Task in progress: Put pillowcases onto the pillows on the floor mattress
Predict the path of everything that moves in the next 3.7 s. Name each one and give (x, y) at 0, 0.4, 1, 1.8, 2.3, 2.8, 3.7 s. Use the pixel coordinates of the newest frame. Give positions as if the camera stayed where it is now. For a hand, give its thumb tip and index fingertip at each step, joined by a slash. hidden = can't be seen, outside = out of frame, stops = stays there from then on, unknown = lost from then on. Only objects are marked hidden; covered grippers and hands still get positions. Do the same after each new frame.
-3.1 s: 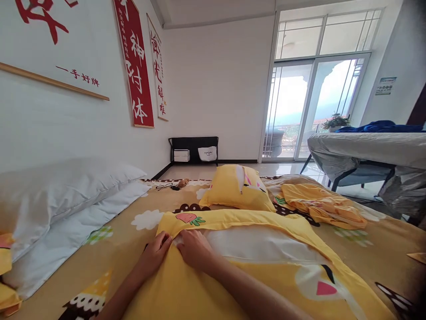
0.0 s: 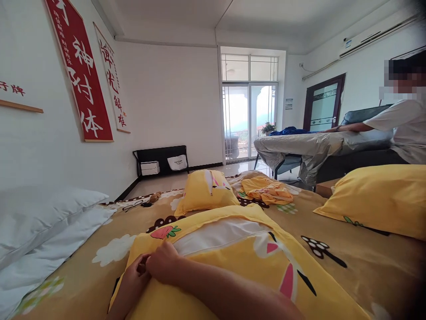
pillow in yellow rabbit-print pillowcase: (220, 273) (222, 274) (221, 275) (212, 275) (208, 277) (205, 273) (210, 273)
left hand: (154, 266)/(154, 260) (151, 261)/(151, 262) (151, 251)/(150, 261) (144, 241)/(141, 245) unknown
right hand: (153, 269)/(154, 268) (156, 269)/(155, 260) (149, 257)/(152, 252) (170, 235)/(172, 229) (192, 229)/(191, 229) (204, 229)/(201, 229) (259, 216)/(258, 218)

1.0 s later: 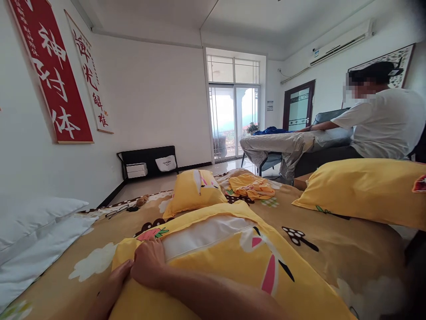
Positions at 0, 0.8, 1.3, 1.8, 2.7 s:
pillow in yellow rabbit-print pillowcase: (210, 274) (201, 275) (195, 278) (193, 274) (198, 273)
left hand: (137, 258)/(135, 269) (128, 248)/(125, 252) unknown
right hand: (134, 265)/(137, 259) (157, 239)/(159, 233) (179, 231)/(178, 231) (191, 230)/(189, 230) (244, 212)/(243, 214)

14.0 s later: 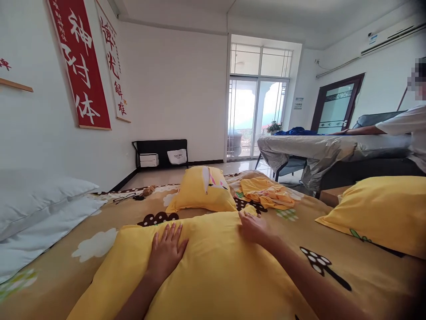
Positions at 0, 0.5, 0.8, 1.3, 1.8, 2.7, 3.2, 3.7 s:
pillow in yellow rabbit-print pillowcase: (196, 271) (198, 267) (197, 273) (198, 267) (200, 260) (198, 260) (203, 254) (197, 258)
left hand: (186, 240)/(182, 225) (184, 240)/(181, 227) (185, 241)/(181, 227) (186, 241)/(182, 227) (183, 244)/(181, 228) (160, 236)/(159, 229) unknown
right hand: (233, 225)/(232, 218) (201, 228)/(200, 222) (220, 220)/(218, 218) unknown

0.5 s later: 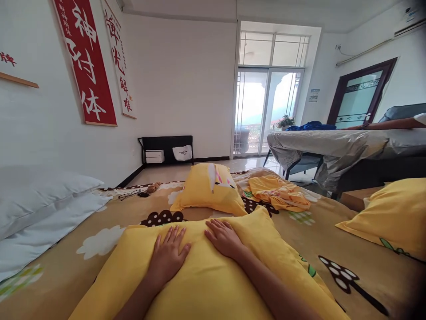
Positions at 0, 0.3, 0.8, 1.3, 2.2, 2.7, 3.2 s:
pillow in yellow rabbit-print pillowcase: (203, 271) (202, 277) (203, 271) (205, 263) (203, 263) (209, 257) (202, 261)
left hand: (188, 245)/(185, 230) (189, 246)/(185, 230) (190, 246)/(186, 230) (187, 249)/(185, 231) (162, 239)/(162, 231) unknown
right hand: (207, 232)/(206, 224) (227, 223)/(225, 220) unknown

